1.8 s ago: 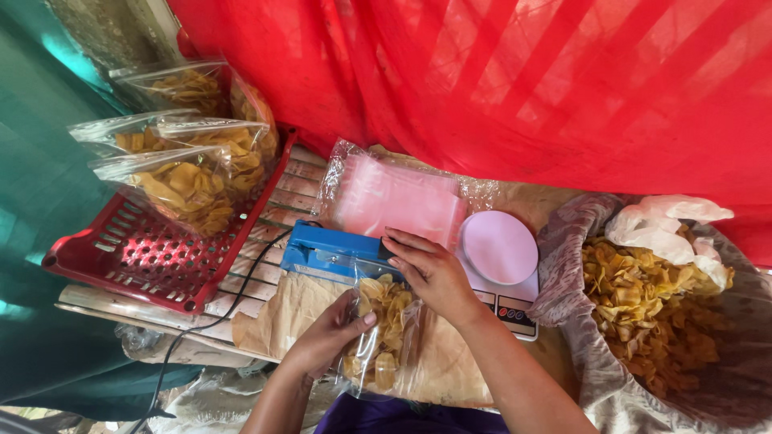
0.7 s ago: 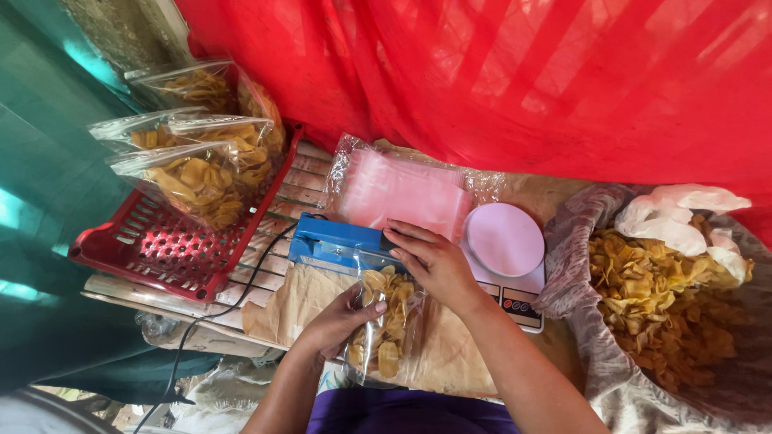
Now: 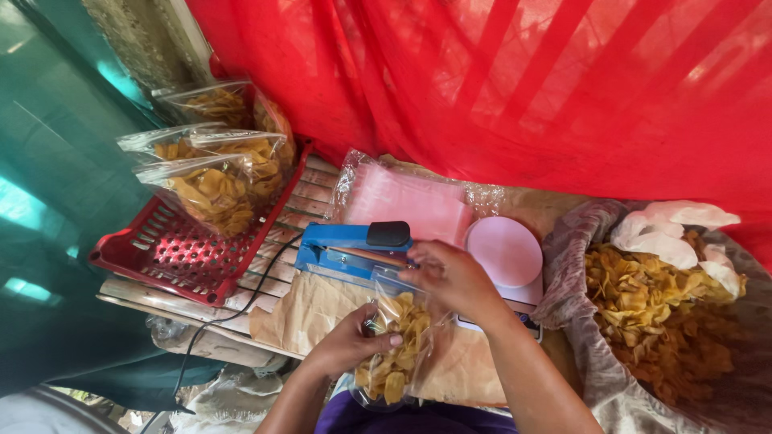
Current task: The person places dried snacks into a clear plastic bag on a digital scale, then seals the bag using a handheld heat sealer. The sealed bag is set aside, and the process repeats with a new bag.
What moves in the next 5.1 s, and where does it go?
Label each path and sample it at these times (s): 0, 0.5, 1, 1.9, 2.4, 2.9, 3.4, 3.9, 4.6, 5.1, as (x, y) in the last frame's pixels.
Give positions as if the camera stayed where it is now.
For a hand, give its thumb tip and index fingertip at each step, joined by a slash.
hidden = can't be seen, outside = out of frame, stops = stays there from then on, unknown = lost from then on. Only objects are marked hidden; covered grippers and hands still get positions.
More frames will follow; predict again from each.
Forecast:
clear bag filled with chips: (398, 340) (388, 337) (185, 226) (203, 201) (209, 213) stops
empty clear zip bag: hidden hidden hidden (404, 205) (405, 207) (415, 210) (411, 212) (422, 214) stops
left hand: (399, 339)/(396, 313) (389, 348)/(391, 309) (187, 250)/(172, 218) (230, 233)/(182, 203) (238, 252)/(183, 240) (471, 281)/(465, 244) (448, 239)/(437, 225) (452, 240)/(448, 229) (452, 239)/(447, 222) (465, 265)/(452, 234)
right hand: (401, 275)/(406, 253) (400, 281)/(416, 281) (451, 263)/(452, 273) (437, 224)/(474, 189) (452, 216)/(464, 204) (471, 209)/(478, 206) (467, 218)/(466, 209) (490, 224)/(491, 215) (489, 235)/(490, 226) (481, 239)/(480, 231)

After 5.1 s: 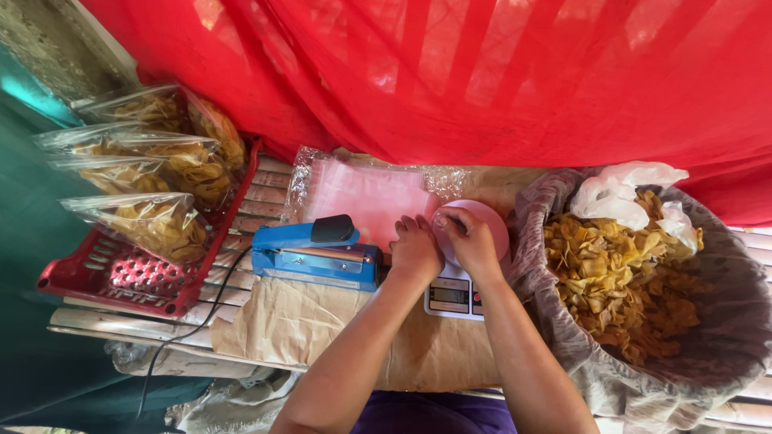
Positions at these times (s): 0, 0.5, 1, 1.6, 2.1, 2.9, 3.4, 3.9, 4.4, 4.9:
empty clear zip bag: (381, 205) (385, 206) (387, 205) (401, 202) (398, 207) (415, 220) (423, 217) (430, 204) (451, 201) (501, 223)
left hand: (430, 248)/(414, 219) (433, 251)/(423, 219) (413, 222)/(405, 212) (450, 215)/(445, 216) (458, 229)/(458, 225) (471, 226)/(460, 235) (464, 221)/(460, 227) (465, 206)/(459, 218) (490, 227)/(482, 225) (443, 211)/(449, 211)
right hand: (441, 221)/(439, 213) (451, 224)/(453, 214) (458, 226)/(456, 215) (453, 221)/(460, 202) (458, 231)/(460, 209) (474, 236)/(469, 225) (469, 216)/(466, 213) (482, 201)/(488, 193) (481, 241)/(486, 213) (557, 238)/(601, 204)

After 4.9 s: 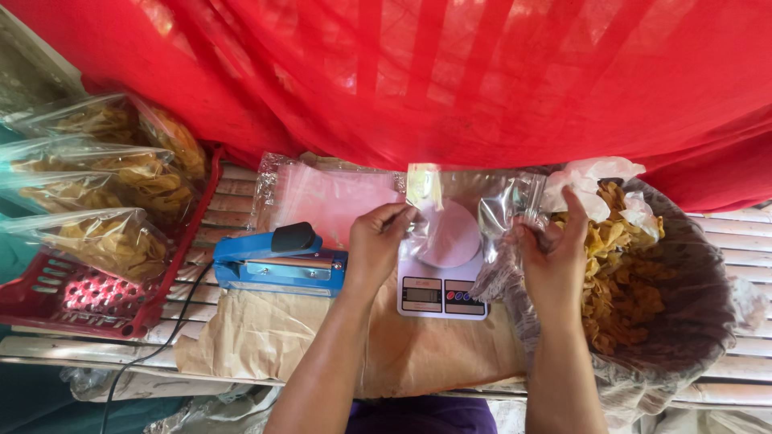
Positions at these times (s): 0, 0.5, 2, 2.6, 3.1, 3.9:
empty clear zip bag: (468, 217) (441, 240) (445, 228) (455, 209) (457, 201) (463, 210)
left hand: (411, 209)/(417, 208) (432, 236)/(431, 239) (422, 265)/(434, 248) (401, 204)/(394, 201) (406, 197)/(404, 205) (408, 203)/(388, 183)
right hand: (522, 229)/(562, 193) (431, 269)/(443, 237) (460, 251)/(459, 238) (505, 223)/(525, 208) (515, 207)/(514, 198) (520, 216)/(507, 205)

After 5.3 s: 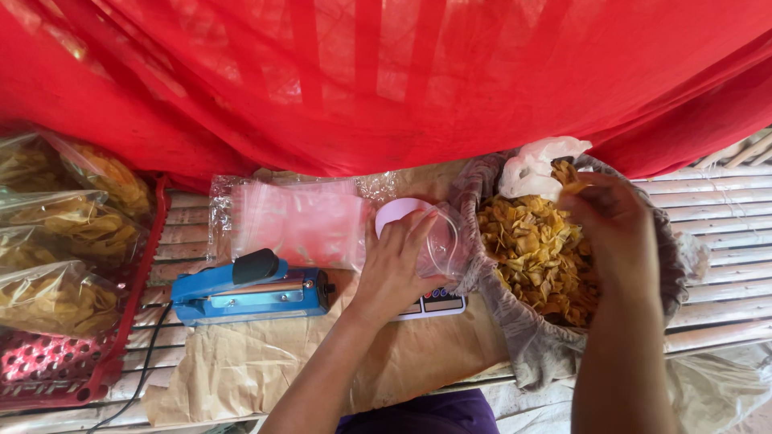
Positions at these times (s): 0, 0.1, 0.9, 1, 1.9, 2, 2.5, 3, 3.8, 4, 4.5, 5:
empty clear zip bag: (437, 241) (439, 242) (424, 234) (423, 235) (410, 228) (410, 229) (435, 243) (429, 231) (436, 239) (448, 249) (436, 237) (436, 237)
left hand: (449, 284)/(431, 210) (448, 281)/(432, 210) (437, 273)/(410, 204) (438, 276)/(410, 205) (420, 258)/(383, 194) (423, 259)/(385, 195) (443, 281)/(425, 212) (449, 268)/(416, 198) (451, 277)/(427, 209) (463, 288)/(449, 218) (452, 276)/(424, 204) (449, 277)/(424, 207)
right hand: (570, 204)/(577, 181) (519, 218)/(522, 190) (577, 207)/(583, 200) (585, 196)/(591, 188) (539, 247)/(548, 229) (536, 250)/(546, 239) (551, 228)/(554, 225) (523, 249)/(521, 238) (534, 250)/(532, 241) (530, 231)/(524, 222) (530, 240)/(532, 212) (554, 244)/(553, 219)

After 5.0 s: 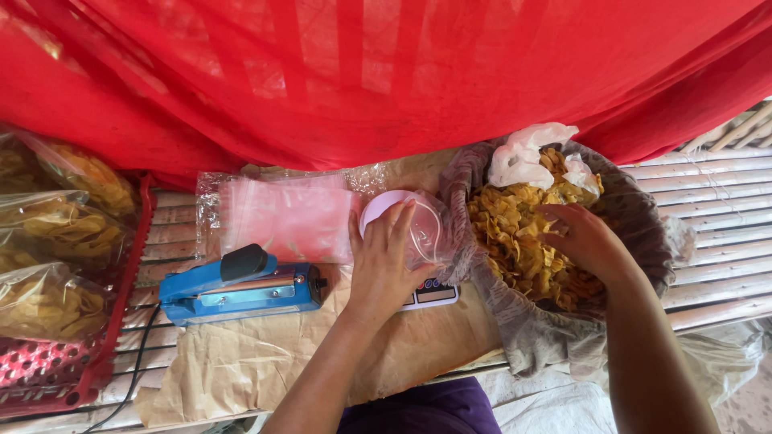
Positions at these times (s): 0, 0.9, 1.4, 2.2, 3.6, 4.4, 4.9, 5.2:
empty clear zip bag: (421, 230) (435, 233) (425, 232) (429, 225) (438, 233) (439, 230) (430, 226) (438, 230)
left hand: (436, 270)/(408, 201) (451, 269)/(422, 198) (441, 272)/(414, 201) (448, 265)/(419, 194) (453, 271)/(431, 203) (455, 269)/(428, 197) (446, 264)/(418, 194) (451, 270)/(429, 201)
right hand: (539, 233)/(538, 209) (514, 195)/(504, 186) (534, 226)/(534, 217) (521, 209)/(522, 196) (540, 233)/(548, 223) (516, 209)/(516, 197) (566, 222)/(559, 214) (548, 225)/(557, 212)

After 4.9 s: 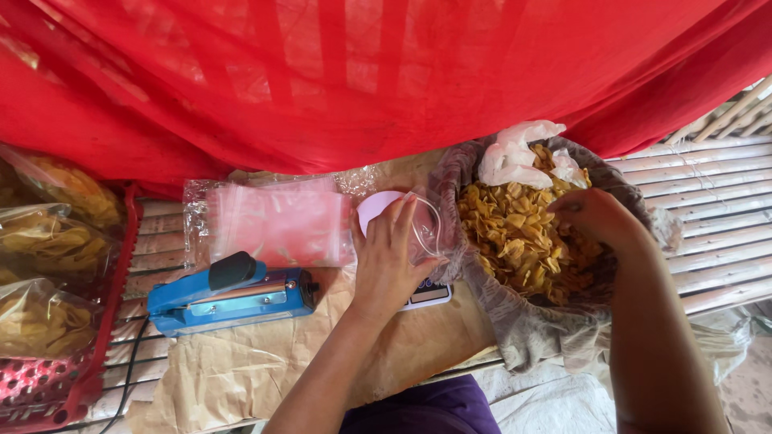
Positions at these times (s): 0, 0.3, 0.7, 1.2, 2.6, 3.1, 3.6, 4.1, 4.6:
empty clear zip bag: (421, 227) (429, 230) (427, 230) (424, 229) (429, 233) (439, 237) (432, 237) (430, 226) (435, 233)
left hand: (439, 264)/(409, 195) (444, 269)/(420, 201) (444, 267)/(419, 201) (438, 266)/(412, 198) (441, 269)/(418, 204) (452, 276)/(432, 206) (447, 273)/(426, 206) (445, 265)/(418, 195) (449, 268)/(426, 201)
right hand: (556, 218)/(549, 210) (538, 222)/(547, 209) (559, 205)/(566, 205) (534, 207)/(533, 198) (511, 252)/(508, 242) (491, 213)/(486, 199) (510, 235)/(509, 228) (499, 226)/(492, 222) (538, 227)/(537, 220)

